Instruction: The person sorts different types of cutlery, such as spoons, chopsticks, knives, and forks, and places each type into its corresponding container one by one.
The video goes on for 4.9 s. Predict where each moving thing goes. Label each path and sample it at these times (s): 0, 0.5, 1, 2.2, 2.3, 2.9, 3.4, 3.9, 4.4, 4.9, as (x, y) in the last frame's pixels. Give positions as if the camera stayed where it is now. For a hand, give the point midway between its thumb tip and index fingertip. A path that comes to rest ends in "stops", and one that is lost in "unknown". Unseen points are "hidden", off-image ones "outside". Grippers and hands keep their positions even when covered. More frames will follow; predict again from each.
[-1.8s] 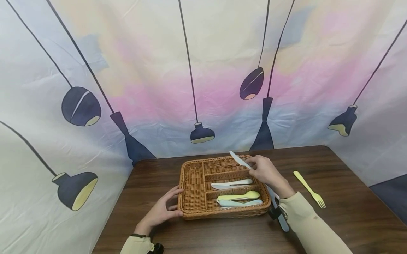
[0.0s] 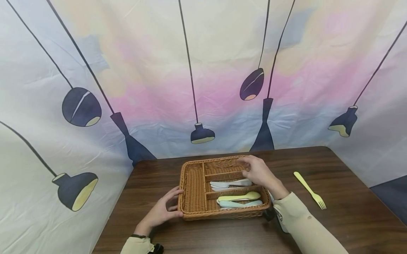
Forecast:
pale pink plastic fork: (283, 202) (283, 202) (283, 202) (283, 202) (283, 202) (283, 202) (286, 204) (286, 203) (284, 200) (282, 193)
right hand: (235, 166) (242, 164) (251, 166) (262, 175) (262, 176) (268, 185) (271, 190) (271, 196) (272, 194) (271, 189)

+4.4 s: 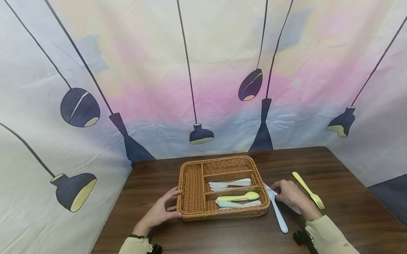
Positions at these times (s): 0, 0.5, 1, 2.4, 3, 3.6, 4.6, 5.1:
pale pink plastic fork: (283, 200) (281, 193) (281, 188) (264, 166) (252, 165) (240, 165) (232, 162) (229, 160)
right hand: (271, 195) (270, 189) (270, 183) (254, 163) (241, 163) (230, 163) (223, 160) (220, 158)

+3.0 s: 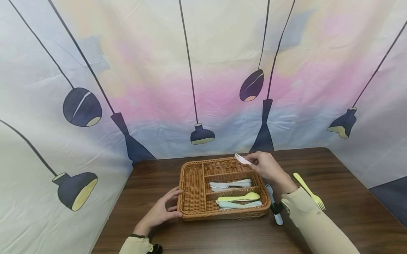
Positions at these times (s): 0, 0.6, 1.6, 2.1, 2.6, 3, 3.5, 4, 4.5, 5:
pale pink plastic fork: (252, 165) (240, 165) (233, 162) (230, 160) (229, 161) (223, 174) stops
right hand: (242, 163) (231, 164) (224, 160) (221, 159) (220, 159) (220, 159) (220, 158) (225, 157) (233, 159) (242, 161)

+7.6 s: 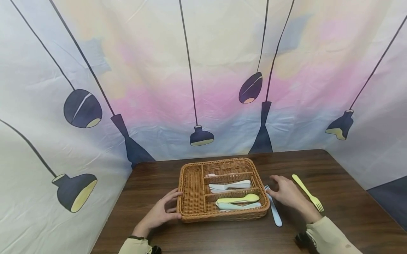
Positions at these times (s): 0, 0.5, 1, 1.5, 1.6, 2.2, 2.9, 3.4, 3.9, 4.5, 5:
light blue plastic fork: (273, 207) (273, 207) (273, 206) (278, 200) (278, 200) (280, 199) (279, 185) (266, 170) (253, 162) (241, 158) (234, 157)
right hand: (264, 184) (265, 189) (264, 191) (267, 194) (267, 194) (268, 193) (267, 179) (255, 163) (241, 158) (229, 156) (222, 155)

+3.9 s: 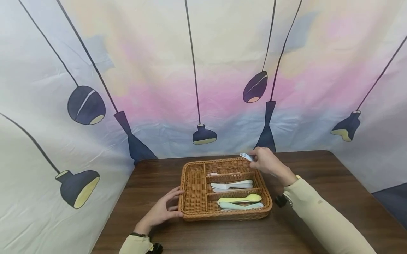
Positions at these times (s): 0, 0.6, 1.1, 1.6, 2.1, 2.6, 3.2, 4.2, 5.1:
light blue plastic fork: (256, 163) (244, 158) (237, 157) (233, 157) (232, 157) (225, 172) stops
right hand: (244, 158) (232, 155) (224, 154) (219, 155) (218, 155) (217, 155) (220, 153) (231, 149) (252, 152)

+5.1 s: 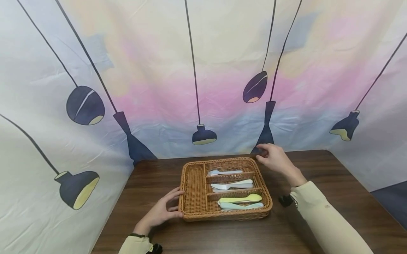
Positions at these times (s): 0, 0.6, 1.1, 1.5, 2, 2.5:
right hand: (251, 152) (270, 157) (282, 167) (290, 172) (295, 179) (296, 181)

